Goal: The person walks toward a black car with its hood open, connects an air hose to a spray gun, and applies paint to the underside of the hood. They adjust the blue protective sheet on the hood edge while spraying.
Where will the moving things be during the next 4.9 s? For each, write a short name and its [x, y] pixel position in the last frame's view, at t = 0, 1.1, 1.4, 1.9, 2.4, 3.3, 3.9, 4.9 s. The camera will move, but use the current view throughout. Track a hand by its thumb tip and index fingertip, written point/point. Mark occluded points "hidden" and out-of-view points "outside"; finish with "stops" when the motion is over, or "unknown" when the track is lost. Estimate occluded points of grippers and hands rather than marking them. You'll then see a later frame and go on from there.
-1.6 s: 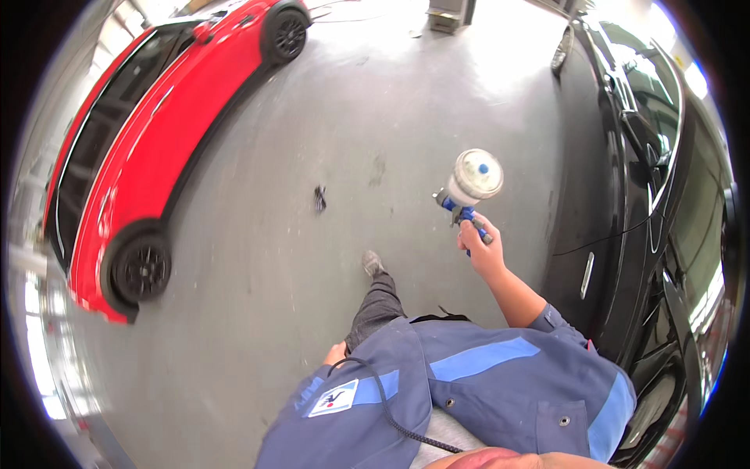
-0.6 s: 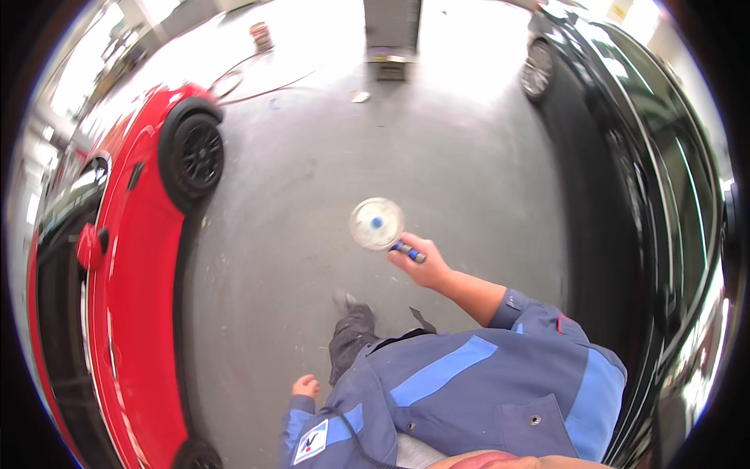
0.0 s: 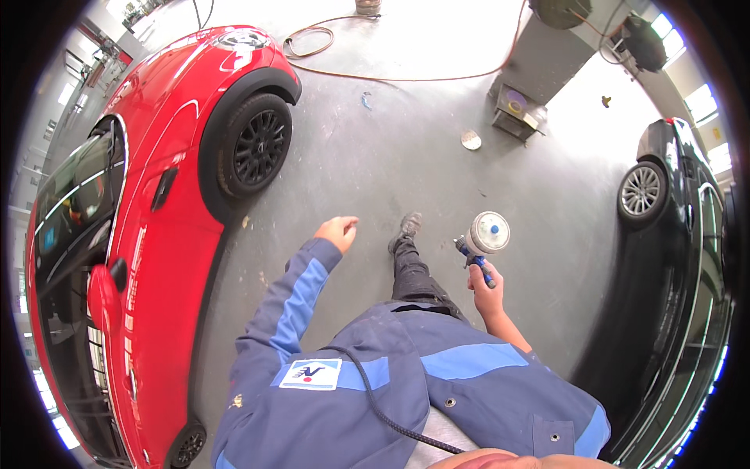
blue spray gun with white cup: [480, 245] outside outside outside outside outside outside outside
orange air hose: [340, 75] [340, 75] [340, 75] [340, 75] [337, 4] outside [448, 7] outside
grey air blow gun: hidden [374, 14] [374, 14] [374, 14] [380, 16] outside outside outside
left hand: [352, 229]/[353, 219] outside/[318, 4] [335, 2]/[332, 6] [365, 14]/[364, 17] [373, 18]/[371, 20] outside outside outside
right hand: [470, 267]/[468, 261] [400, 2]/[403, 2] outside outside outside outside outside outside

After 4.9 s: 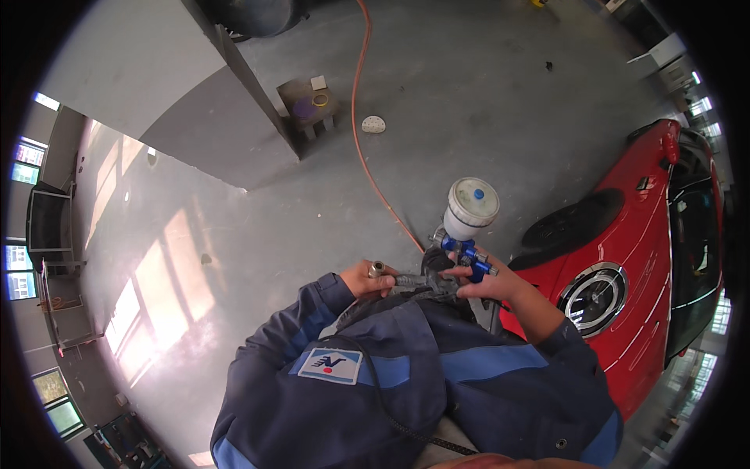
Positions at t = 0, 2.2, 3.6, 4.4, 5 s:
blue spray gun with white cup: [464, 232] [608, 83] [630, 18] [614, 12] outside
orange air hose: [373, 185] [500, 58] [618, 29] [607, 15] outside
left hand: [390, 275]/[396, 277] [507, 35]/[506, 41] [622, 31]/[618, 31] [598, 8]/[600, 12] outside
right hand: [461, 291]/[451, 249] [597, 82]/[597, 80] [625, 18]/[625, 16] [610, 13]/[609, 12] outside

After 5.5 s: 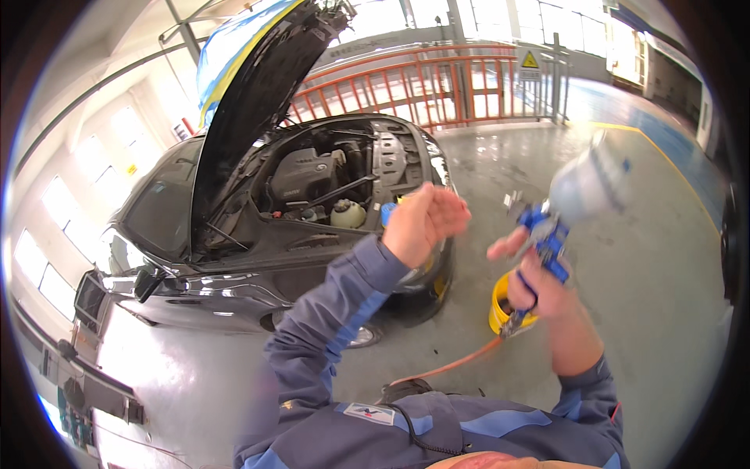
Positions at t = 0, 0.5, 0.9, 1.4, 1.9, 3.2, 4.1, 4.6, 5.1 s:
blue spray gun with white cup: [553, 223] [419, 40] [395, 29] [380, 29] [381, 31] [379, 40] [376, 39] [374, 37] [369, 39]
orange air hose: [466, 359] [402, 125] [401, 77] [397, 64] [398, 66] [398, 73] [393, 72] [390, 74] [384, 82]
left hand: [425, 182]/[454, 199] [274, 49]/[272, 26] [292, 17]/outside [310, 9]/outside [302, 17]/outside [313, 19]/outside [281, 31]/[286, 3] [278, 26]/outside [243, 60]/[245, 30]
right hand: [523, 257]/[510, 250] [419, 55]/[408, 59] [395, 41]/[387, 43] [380, 36]/[373, 39] [383, 37]/[374, 39] [383, 49]/[372, 52] [381, 48]/[369, 51] [381, 47]/[367, 51] [375, 49]/[362, 54]

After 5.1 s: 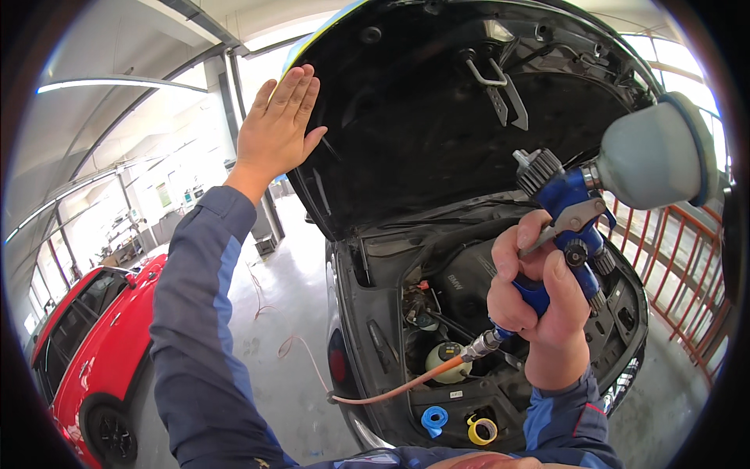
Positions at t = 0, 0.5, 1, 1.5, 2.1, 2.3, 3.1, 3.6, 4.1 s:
blue spray gun with white cup: [581, 199] [541, 186] [547, 204] [537, 191] [520, 190] [523, 190] [522, 197] [521, 202] [519, 203]
orange air hose: [402, 388] [343, 368] [337, 369] [351, 362] [362, 353] [363, 354] [371, 355] [373, 362] [374, 369]
blue protective sheet: [307, 38] [307, 38] [307, 38] [328, 23] [326, 21] [322, 26] [309, 15] [251, 62] [254, 37]
left hand: [325, 123]/[320, 71] [362, 105]/[340, 49] [372, 89]/[351, 40] [340, 34]/[329, 55] [342, 21]/[340, 52] [336, 30]/[333, 54] [345, 22]/[343, 44] [347, 17]/[341, 44] [357, 11]/[344, 37]
right hand: [564, 251]/[523, 238] [522, 244]/[485, 230] [530, 257]/[493, 246] [515, 253]/[483, 238] [502, 253]/[468, 233] [504, 253]/[470, 233] [501, 260]/[467, 237] [500, 268]/[466, 242] [495, 273]/[465, 243]

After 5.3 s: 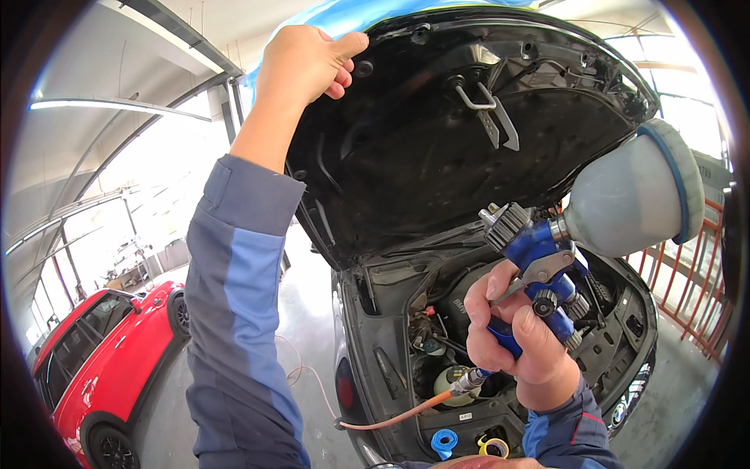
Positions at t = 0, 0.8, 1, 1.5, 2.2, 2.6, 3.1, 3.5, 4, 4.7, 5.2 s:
blue spray gun with white cup: [548, 242] [525, 243] [533, 241] [534, 242] [532, 243] [514, 245] [505, 244] [517, 242] [507, 242] [512, 244] [512, 246]
orange air hose: [401, 417] [396, 408] [398, 408] [402, 409] [398, 411] [384, 408] [379, 402] [379, 400] [371, 403] [380, 404] [381, 411]
blue protective sheet: [322, 18] [343, 20] [247, 86] [251, 81] [248, 84] [236, 99] [239, 106] [238, 104] [250, 97] [244, 104] [235, 110]
left hand: [368, 40]/[340, 68] [371, 33]/[346, 65] [368, 38]/[342, 66] [377, 34]/[343, 61] [365, 40]/[344, 70] [326, 72]/[321, 99] [332, 63]/[330, 91] [350, 43]/[342, 72] [352, 51]/[347, 76] [351, 48]/[349, 75] [349, 36]/[341, 56]
right hand: [521, 317]/[493, 283] [497, 314]/[475, 283] [508, 311]/[483, 281] [510, 317]/[483, 283] [503, 317]/[482, 285] [489, 314]/[467, 285] [476, 313]/[459, 285] [485, 312]/[468, 280] [477, 312]/[458, 279] [485, 314]/[466, 282] [479, 320]/[464, 283]

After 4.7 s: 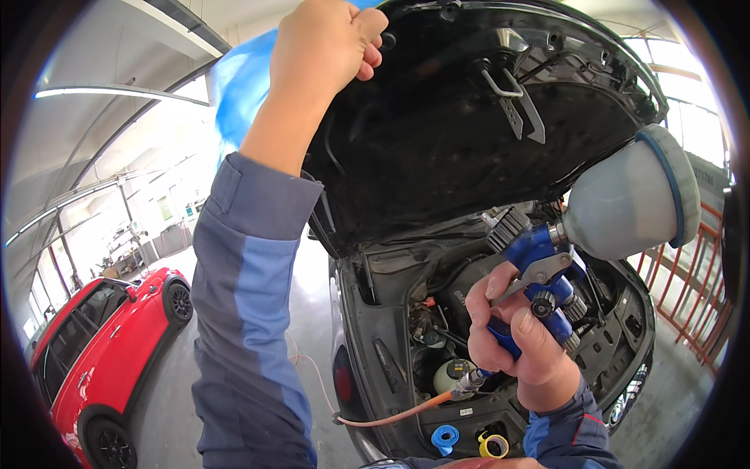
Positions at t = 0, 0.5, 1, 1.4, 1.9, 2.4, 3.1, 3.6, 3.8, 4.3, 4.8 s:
blue spray gun with white cup: [546, 244] [544, 246] [560, 251] [569, 257] [559, 256] [525, 256] [502, 259] [494, 264] [500, 261] [507, 260] [513, 272]
orange air hose: [398, 416] [399, 423] [402, 425] [405, 430] [388, 427] [357, 427] [345, 421] [339, 423] [344, 422] [353, 420] [354, 424]
blue protective sheet: [246, 75] [235, 82] [354, 14] outside [329, 43] [227, 158] stops
left hand: [371, 19]/[366, 49] [369, 6]/[357, 29] outside [365, 6]/[353, 12] [397, 5]/outside [386, 59]/outside [378, 16]/[375, 4] [365, 78]/[331, 19] [324, 71]/[261, 38] [305, 68]/[297, 37] [295, 72]/[244, 57]
right hand: [515, 320]/[493, 282] [506, 325]/[491, 284] [520, 327]/[503, 288] [528, 326]/[510, 295] [518, 328]/[503, 294] [488, 334]/[470, 299] [466, 333]/[452, 298] [462, 336]/[448, 302] [468, 334]/[453, 300] [473, 329]/[459, 296] [486, 339]/[465, 307]

